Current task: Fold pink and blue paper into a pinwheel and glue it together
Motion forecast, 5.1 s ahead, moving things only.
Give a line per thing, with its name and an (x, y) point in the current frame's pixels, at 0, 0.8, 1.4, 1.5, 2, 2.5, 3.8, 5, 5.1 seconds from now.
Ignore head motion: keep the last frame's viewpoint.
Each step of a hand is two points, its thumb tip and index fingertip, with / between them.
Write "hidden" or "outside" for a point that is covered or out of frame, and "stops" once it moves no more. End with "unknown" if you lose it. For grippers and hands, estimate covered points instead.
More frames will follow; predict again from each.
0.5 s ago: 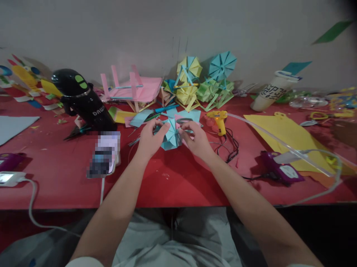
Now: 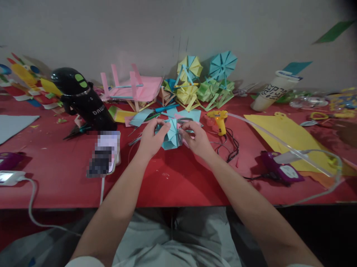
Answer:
blue and pink folded paper pinwheel: (172, 134) (180, 132) (181, 128) (180, 129) (180, 131) (179, 130) (179, 129) (177, 139) (177, 139)
left hand: (169, 124)/(166, 128) (173, 138)/(170, 129) (174, 133)/(171, 128) (172, 131)/(171, 128) (172, 128)/(168, 122) (171, 126)/(168, 123) unknown
right hand: (180, 130)/(183, 133) (183, 130)/(188, 131) (195, 119)/(184, 129) (190, 124)/(185, 131) (195, 121)/(183, 127) (194, 122)/(184, 128) (194, 121)/(180, 124) (181, 131)/(181, 129) (181, 132)/(180, 132)

